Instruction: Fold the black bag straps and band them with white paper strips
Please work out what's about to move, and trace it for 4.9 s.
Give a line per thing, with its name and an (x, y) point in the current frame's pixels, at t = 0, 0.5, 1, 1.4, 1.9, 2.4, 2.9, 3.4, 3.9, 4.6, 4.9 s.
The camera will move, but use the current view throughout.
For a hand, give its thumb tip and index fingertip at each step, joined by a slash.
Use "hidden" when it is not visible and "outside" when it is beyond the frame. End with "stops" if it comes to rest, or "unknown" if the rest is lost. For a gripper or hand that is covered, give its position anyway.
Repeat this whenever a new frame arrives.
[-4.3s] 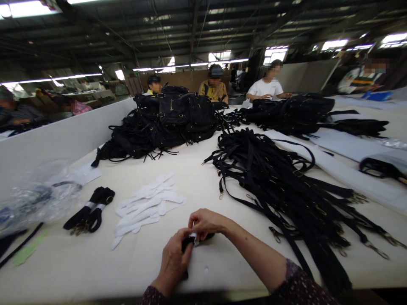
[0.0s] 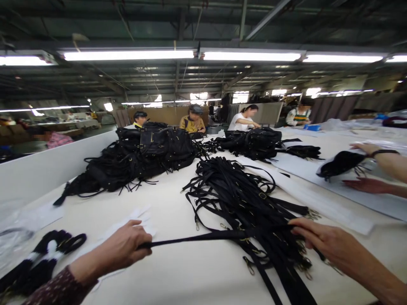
black bag strap with metal clasps: (235, 235) (196, 251) (172, 263) (173, 265) (169, 267) (170, 273) (173, 264) (171, 261) (170, 260) (174, 259) (170, 267)
left hand: (149, 250)/(145, 255) outside/(105, 285) outside/(71, 298) outside outside/(75, 296) outside outside outside/(123, 272) outside/(103, 294) outside/(96, 296) outside
right hand: (294, 229)/(287, 225) (239, 230)/(235, 228) (207, 245)/(203, 236) (206, 249)/(201, 246) (204, 249)/(203, 247) (209, 242)/(208, 240) (209, 242)/(208, 239) (205, 244)/(205, 241) (206, 242)/(207, 238) (205, 240)/(206, 238) (208, 243)/(206, 243)

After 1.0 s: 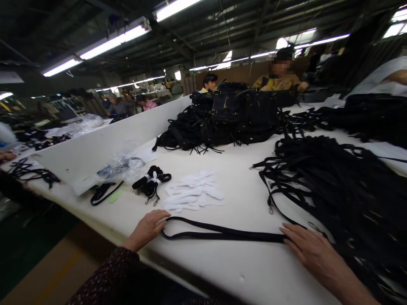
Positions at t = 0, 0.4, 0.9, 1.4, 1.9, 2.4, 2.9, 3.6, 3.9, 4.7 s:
black bag strap with metal clasps: (242, 236) (241, 237) (239, 237) (241, 244) (244, 237) (241, 233) (239, 232) (244, 233) (236, 236) (277, 243)
left hand: (162, 220)/(167, 215) (158, 230)/(160, 225) (165, 223)/(169, 215) (160, 247)/(172, 248) (156, 244)/(170, 246) (195, 247)/(201, 219) (178, 233)/(185, 224) (175, 226)/(180, 222) (160, 231)/(167, 226) (237, 232)/(240, 231)
right hand: (287, 241)/(280, 229) (285, 245)/(277, 238) (284, 244)/(281, 241) (292, 240)/(289, 237) (293, 240)/(290, 236) (286, 240)/(284, 236) (286, 238)/(285, 233) (286, 236)/(285, 233) (291, 241)/(286, 239) (360, 267)/(336, 248)

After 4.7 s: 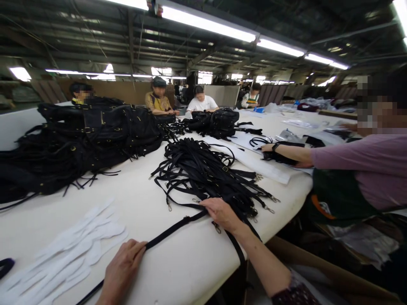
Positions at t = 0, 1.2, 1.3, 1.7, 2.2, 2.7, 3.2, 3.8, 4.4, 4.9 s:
black bag strap with metal clasps: (173, 229) (159, 229) (156, 231) (139, 247) (147, 244) (127, 270) (127, 273) (124, 264) (119, 266) (128, 255)
left hand: (143, 248)/(147, 242) (140, 243)/(143, 245) (139, 243)/(142, 244) (138, 244)/(142, 244) (138, 244)/(143, 245) outside/(125, 303) outside outside outside outside
right hand: (207, 208)/(199, 205) (212, 232)/(203, 229) (187, 254)/(183, 258) (143, 257)/(137, 258) (166, 236)/(161, 242) (168, 261)/(160, 246) (170, 247)/(169, 245) (175, 238)/(171, 236) (163, 239)/(160, 240) (145, 251)/(134, 241)

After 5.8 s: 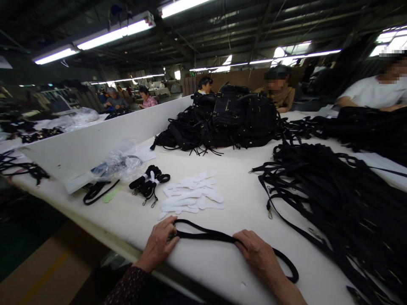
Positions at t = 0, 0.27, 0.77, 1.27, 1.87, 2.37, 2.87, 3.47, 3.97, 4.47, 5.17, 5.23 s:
black bag strap with metal clasps: (224, 238) (224, 241) (220, 241) (221, 242) (228, 244) (224, 243) (223, 249) (231, 256) (224, 253) (222, 252) (221, 256) (221, 256)
left hand: (174, 237)/(176, 235) (173, 235)/(173, 236) (174, 235)/(172, 237) (182, 236)/(187, 220) (216, 242)/(220, 237) (218, 243)/(223, 239) (242, 274)/(251, 275) (227, 262)/(228, 262) (219, 258)/(226, 249) (210, 234)/(220, 228) (201, 252)/(210, 229) (202, 252)/(211, 229)
right hand: (238, 241)/(234, 239) (237, 245)/(234, 242) (240, 248)/(235, 240) (238, 247)/(236, 247) (252, 242)/(246, 236) (256, 274)/(255, 274) (248, 257)/(239, 253) (246, 256)/(236, 256) (235, 259)/(230, 253) (235, 257)/(230, 252) (230, 268)/(228, 255) (231, 262)/(229, 251)

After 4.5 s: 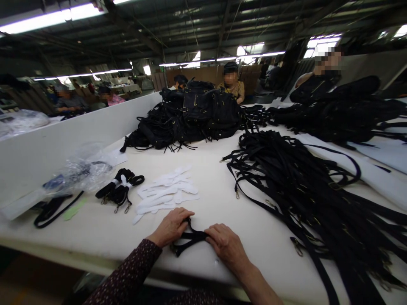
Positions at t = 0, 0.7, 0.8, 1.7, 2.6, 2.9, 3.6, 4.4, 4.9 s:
black bag strap with metal clasps: (198, 236) (197, 240) (197, 240) (197, 239) (183, 228) (187, 226) (186, 227) (183, 228) (184, 219)
white paper strip: hidden hidden hidden hidden hidden hidden hidden (158, 193) (203, 200)
left hand: (186, 223)/(195, 215) (179, 241)/(186, 218) (179, 241)/(186, 218) (195, 244)/(197, 236) (181, 233)/(183, 228) (183, 230)/(183, 228) (181, 230)/(184, 228) (181, 231)/(183, 228) (181, 222)/(186, 218)
right hand: (209, 238)/(206, 234) (205, 248)/(203, 237) (206, 243)/(203, 234) (203, 237)/(198, 239) (186, 226)/(184, 226) (174, 195)/(170, 193) (181, 182)/(177, 183) (163, 194)/(162, 196) (207, 203)/(207, 206)

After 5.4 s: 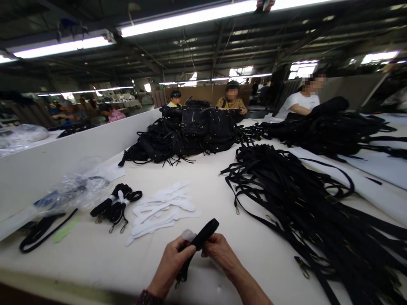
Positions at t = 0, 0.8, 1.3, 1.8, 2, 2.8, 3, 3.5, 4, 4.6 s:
black bag strap with metal clasps: (195, 246) (196, 252) (201, 258) (198, 256) stops
white paper strip: (190, 237) (202, 258) (203, 253) (200, 250) (200, 252) (200, 251) (199, 251) (198, 255) stops
left hand: (195, 245)/(196, 234) (193, 251)/(195, 244) (196, 261)/(203, 251) (195, 256)/(195, 239) (195, 257)/(196, 239) (194, 258)/(196, 239) (195, 258)/(196, 239) (194, 259)/(198, 240) (192, 259)/(194, 235) (193, 258)/(193, 234)
right hand: (197, 240)/(198, 247) (209, 262)/(203, 262) (208, 252)/(204, 252) (206, 250)/(204, 254) (204, 252)/(203, 256) (203, 251)/(202, 254) (203, 253)/(202, 255) (200, 250)/(200, 255) (200, 250)/(198, 255) (199, 250)/(198, 251)

